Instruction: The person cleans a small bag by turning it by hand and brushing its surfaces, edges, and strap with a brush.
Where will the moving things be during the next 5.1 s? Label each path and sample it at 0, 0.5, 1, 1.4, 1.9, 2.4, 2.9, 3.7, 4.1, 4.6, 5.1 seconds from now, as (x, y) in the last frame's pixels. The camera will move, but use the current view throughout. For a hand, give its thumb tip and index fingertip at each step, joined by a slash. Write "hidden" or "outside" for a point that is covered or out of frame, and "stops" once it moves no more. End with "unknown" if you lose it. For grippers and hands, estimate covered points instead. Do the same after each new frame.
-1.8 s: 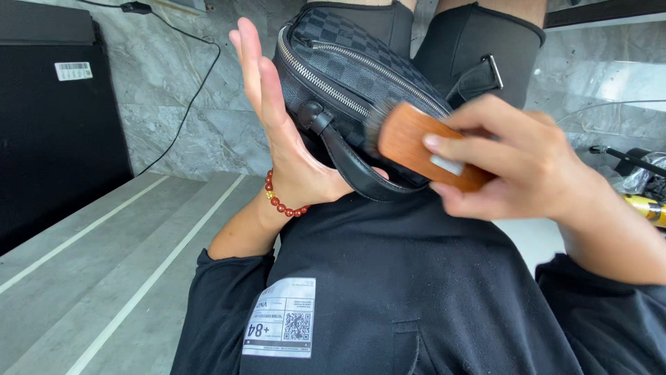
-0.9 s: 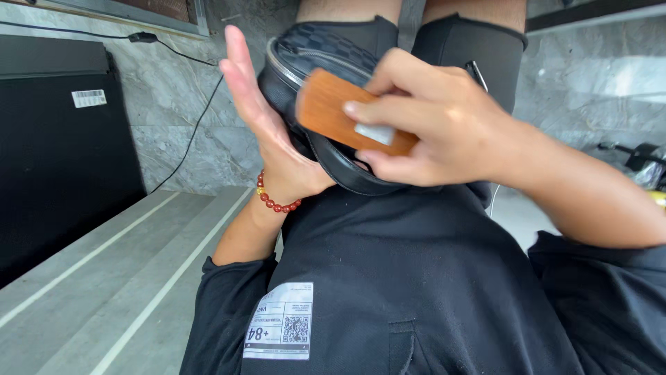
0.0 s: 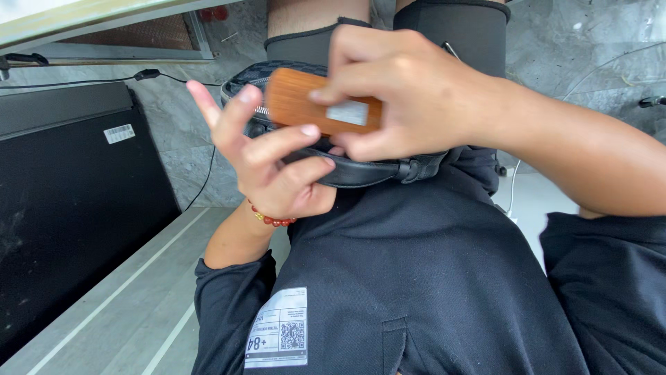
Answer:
small black checkered leather bag: (338, 141) (323, 116) (326, 120) (325, 138) (319, 110) (303, 119) (311, 122) (323, 108) (320, 111) (301, 107) (298, 169)
wooden bristle brush: (325, 104) (375, 132) (391, 153) (287, 96) (347, 131) (395, 163) (385, 152) (344, 126) (449, 169) (352, 136) (373, 113)
left hand: (344, 183)/(327, 161) (344, 168)/(331, 190) (347, 193)/(332, 202) (360, 183)/(326, 205) (369, 180)/(325, 205) (365, 174)/(315, 205) (358, 180)/(309, 200) (358, 170)/(305, 193) (362, 170)/(312, 190) (347, 168)/(293, 186) (272, 160)/(243, 126)
right hand: (347, 144)/(323, 102) (392, 166)/(374, 125) (406, 184)/(387, 148) (303, 133)/(291, 96) (350, 148)/(345, 129) (398, 181)/(392, 161) (391, 170)/(387, 148) (352, 153)/(347, 127) (441, 175)/(451, 159) (360, 175)/(356, 139) (394, 147)/(379, 97)

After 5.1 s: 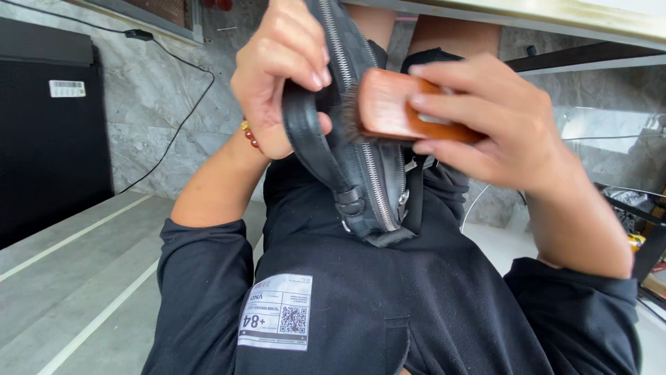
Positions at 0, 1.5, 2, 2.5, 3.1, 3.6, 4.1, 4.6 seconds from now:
small black checkered leather bag: (354, 135) (361, 114) (356, 122) (368, 142) (362, 150) (356, 121) (348, 128) (357, 140)
wooden bristle brush: (416, 107) (426, 168) (412, 160) (433, 89) (423, 111) (404, 209) (406, 145) (412, 65)
left hand: (333, 122)/(315, 85) (360, 176)/(338, 126) (358, 224)/(307, 198) (368, 213)/(326, 174) (363, 200)/(324, 151) (358, 165)/(332, 78) (344, 182)/(314, 122) (360, 202)/(306, 175)
right hand: (424, 142)/(429, 92) (454, 161)/(440, 139) (438, 161)/(431, 142) (446, 115)/(456, 81) (450, 135)/(447, 108) (432, 191)/(421, 180) (435, 173)/(420, 158) (431, 122)/(423, 81)

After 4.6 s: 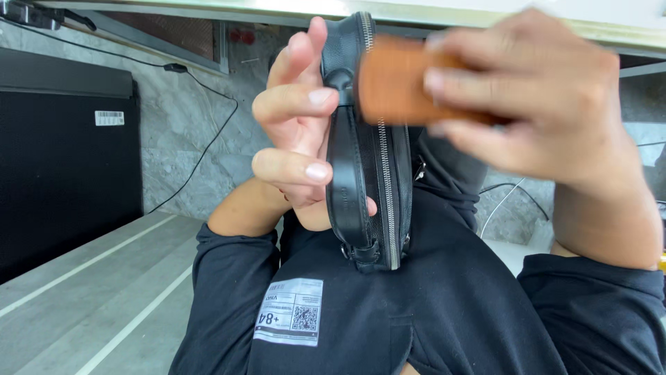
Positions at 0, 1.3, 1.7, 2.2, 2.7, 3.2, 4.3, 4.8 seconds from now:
small black checkered leather bag: (369, 151) (344, 139) (343, 118) (349, 131) (353, 133) (396, 143) (399, 140) (381, 141)
wooden bristle brush: (421, 83) (451, 112) (490, 91) (466, 126) (470, 124) (502, 122) (502, 108) (442, 141)
left hand: (372, 208)/(323, 181) (342, 143)/(313, 77) (319, 119)/(315, 73) (358, 168)/(380, 101) (366, 172)/(386, 120) (363, 175)/(342, 146) (337, 175)/(308, 153) (368, 167)/(379, 105)
right hand: (440, 135)/(431, 98) (456, 149)/(484, 83) (502, 114)/(508, 73) (465, 144)/(494, 100) (465, 148)/(492, 103) (510, 149)/(548, 97) (508, 147)/(538, 96) (449, 171)/(450, 143)

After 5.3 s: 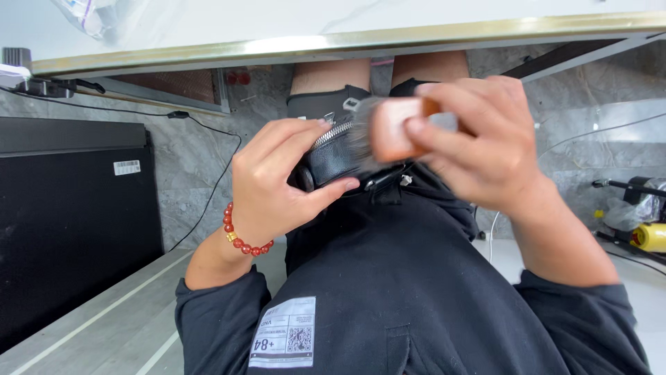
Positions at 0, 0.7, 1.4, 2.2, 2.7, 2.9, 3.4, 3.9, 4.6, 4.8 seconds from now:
small black checkered leather bag: (349, 156) (355, 138) (360, 173) (354, 183) (351, 143) (353, 192) (357, 142) (340, 174) (345, 168) (346, 166)
wooden bristle brush: (401, 129) (360, 188) (451, 121) (406, 163) (400, 169) (413, 151) (393, 173) (398, 174) (400, 150) (415, 127)
left hand: (354, 178)/(326, 128) (352, 195)/(334, 145) (355, 209)/(324, 158) (376, 200)/(351, 152) (364, 195)/(349, 146) (380, 206)/(359, 154) (365, 189)/(352, 139) (348, 193)/(330, 140) (353, 186)/(322, 139) (341, 195)/(312, 146)
right hand: (407, 140)/(400, 111) (377, 189)/(356, 189) (470, 135)/(487, 88) (374, 241)/(360, 161) (364, 251)/(341, 178) (385, 192)/(367, 114) (365, 239)/(337, 177) (373, 236)/(355, 166) (358, 190)/(374, 110) (381, 173)/(394, 96)

